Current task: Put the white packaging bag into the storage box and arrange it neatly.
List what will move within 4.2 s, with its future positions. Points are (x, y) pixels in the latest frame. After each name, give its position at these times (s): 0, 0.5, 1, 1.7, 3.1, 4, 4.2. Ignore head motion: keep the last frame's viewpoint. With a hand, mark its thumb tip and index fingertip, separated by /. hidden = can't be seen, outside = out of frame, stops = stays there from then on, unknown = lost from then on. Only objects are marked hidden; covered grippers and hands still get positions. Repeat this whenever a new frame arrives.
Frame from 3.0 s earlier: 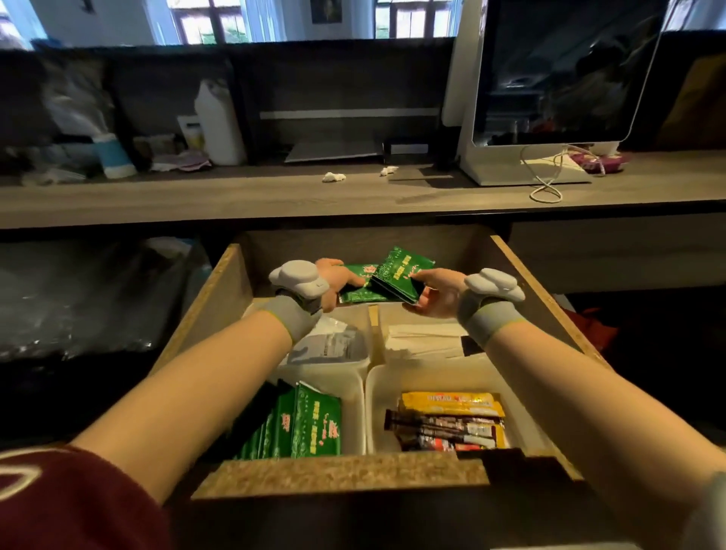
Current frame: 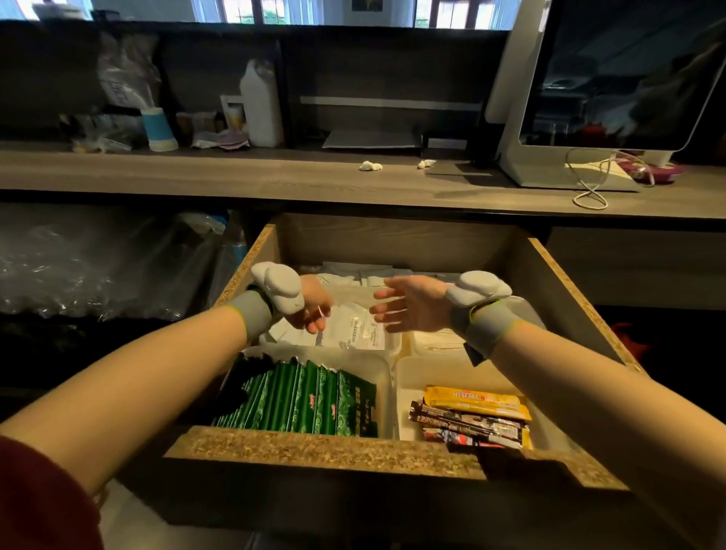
white printed packet: hidden (329, 281) (330, 286) (336, 253) (361, 297) (401, 293) (397, 296)
white glossy packet: hidden (392, 282) (389, 287) (396, 254) (384, 279) (408, 290) (404, 295)
left hand: (327, 305)/(323, 316) (310, 271)/(304, 271) (319, 287)/(305, 280) (332, 256)/(330, 249) (372, 280)/(364, 292) (338, 313)/(319, 314) (350, 324)/(339, 324)
right hand: (384, 283)/(377, 300) (411, 255)/(407, 260) (401, 271)/(404, 283) (402, 243)/(405, 245) (376, 262)/(385, 258) (411, 274)/(406, 289) (404, 279)/(403, 294)

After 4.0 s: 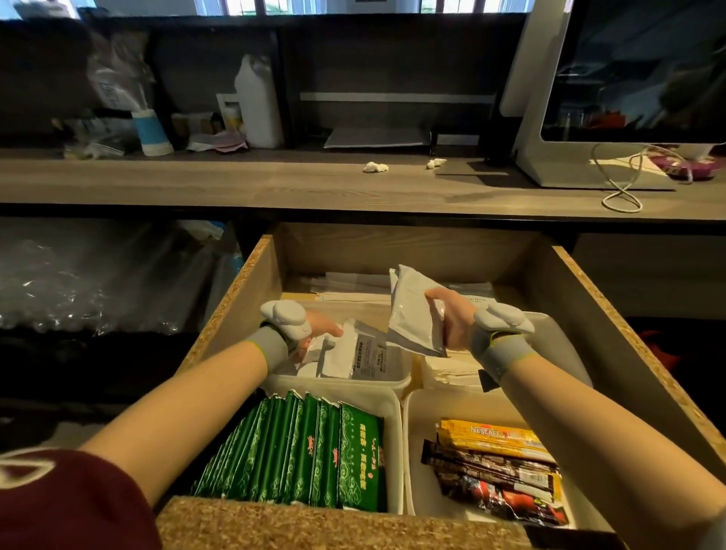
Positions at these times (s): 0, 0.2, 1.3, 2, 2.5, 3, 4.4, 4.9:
white printed packet: (411, 312) (406, 316) (346, 347) (343, 347) (344, 347) (347, 344) (329, 344) (334, 344)
white glossy packet: (419, 310) (414, 315) (355, 349) (354, 348) (354, 348) (357, 345) (343, 345) (365, 354)
bunch of white packets: (343, 354) (345, 353) (301, 341) (297, 338) (308, 338) (307, 339) (300, 344) (314, 339)
left hand: (341, 334)/(321, 333) (354, 346)/(343, 344) (308, 323)/(293, 307) (291, 307)/(281, 311) (295, 336)/(299, 341) (292, 347)/(293, 341) (311, 337)/(301, 344) (326, 298)/(315, 308)
right hand: (421, 291)/(416, 308) (414, 297)/(413, 314) (367, 340)/(370, 341) (364, 329)/(360, 353) (371, 323)/(362, 346) (371, 347)/(369, 353) (354, 355)/(359, 350) (370, 317)/(367, 322)

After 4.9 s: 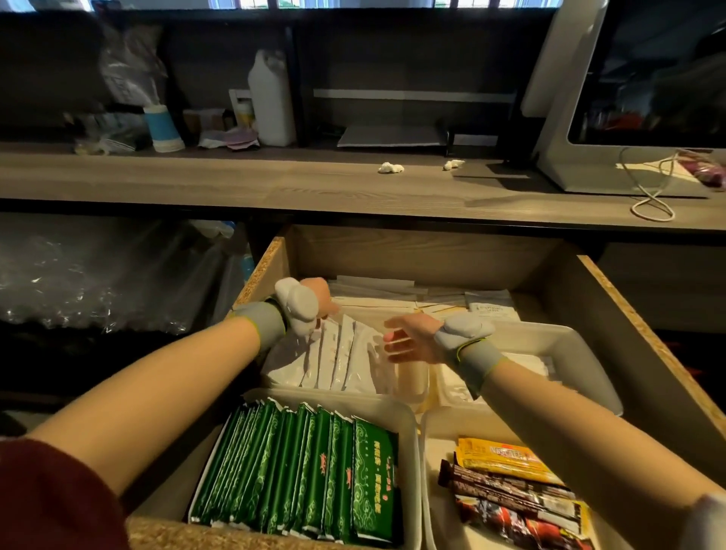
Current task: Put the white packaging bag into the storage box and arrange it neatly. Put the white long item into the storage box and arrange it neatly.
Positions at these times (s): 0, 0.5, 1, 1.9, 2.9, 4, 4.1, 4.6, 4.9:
white packet with black label: (491, 306) (491, 306) (485, 314) (441, 287) (380, 354) stops
bunch of white packets: (311, 355) (311, 355) (311, 355) (311, 355) (325, 365) (329, 359) stops
bunch of white wrapped sticks: (374, 294) (374, 294) (374, 294) (374, 294) (374, 294) (374, 294) (374, 294) (389, 295) (388, 294)
left hand: (337, 306)/(325, 317) (440, 284)/(437, 293) (453, 308)/(459, 307) (427, 272)/(427, 277) (375, 345)/(366, 344) (379, 291)/(372, 271) (382, 306)/(374, 276) (380, 320)/(360, 299) (379, 310)/(360, 293)
right hand: (383, 326)/(379, 331) (500, 284)/(494, 291) (485, 311)/(495, 319) (445, 277)/(447, 285) (397, 323)/(391, 340) (455, 288)/(453, 285) (453, 302)/(453, 290) (455, 311)/(448, 283) (442, 311)/(446, 295)

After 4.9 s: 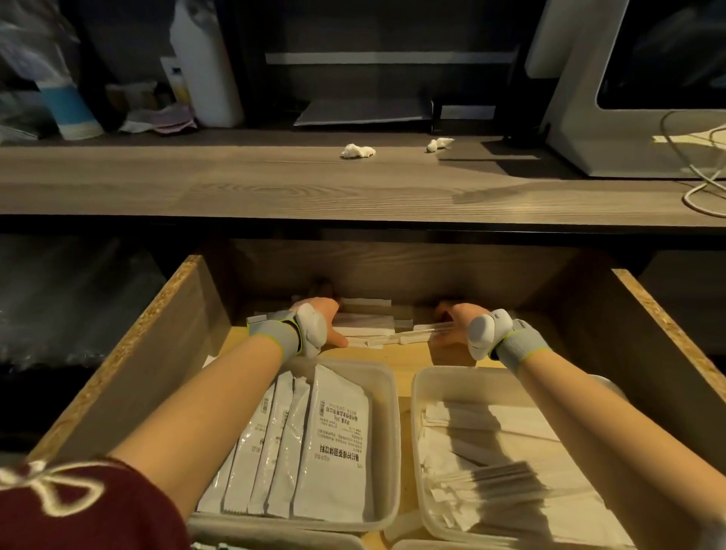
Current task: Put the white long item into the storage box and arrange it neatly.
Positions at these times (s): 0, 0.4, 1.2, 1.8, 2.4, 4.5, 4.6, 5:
bunch of white wrapped sticks: (355, 324) (358, 324) (356, 320) (354, 281) (371, 303) hidden hidden (505, 448)
bunch of white wrapped sticks: (428, 332) (428, 332) (424, 328) (429, 292) (445, 371) (527, 429) (534, 446) (538, 444)
left hand: (347, 339)/(326, 316) (348, 337)/(322, 310) (339, 333)/(327, 324) (326, 289)/(331, 282) (360, 310)/(351, 310) unknown
right hand: (430, 339)/(436, 314) (431, 339)/(435, 319) (440, 335)/(437, 323) (440, 300)/(444, 294) (467, 396)/(462, 397) (547, 409)/(560, 414) (548, 411)/(562, 419) (549, 418)/(540, 414)

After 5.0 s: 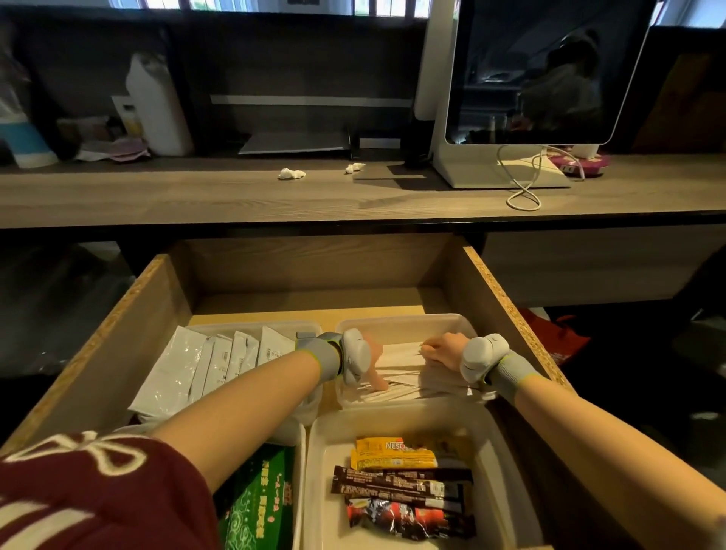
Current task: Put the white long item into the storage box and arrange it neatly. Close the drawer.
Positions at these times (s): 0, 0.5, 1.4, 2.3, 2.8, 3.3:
wooden drawer: (323, 397) (323, 397) (322, 459) (326, 317) (327, 279) (321, 272)
left hand: (388, 389)/(357, 377) (364, 377)/(358, 349) outside/(267, 527) (284, 310)/(290, 254) (282, 246)/(287, 216) (300, 216)/(285, 219)
right hand: (425, 345)/(425, 349) (437, 362)/(437, 360) outside/(389, 542) (361, 292)/(360, 280) (365, 238)/(365, 214) (355, 205)/(366, 219)

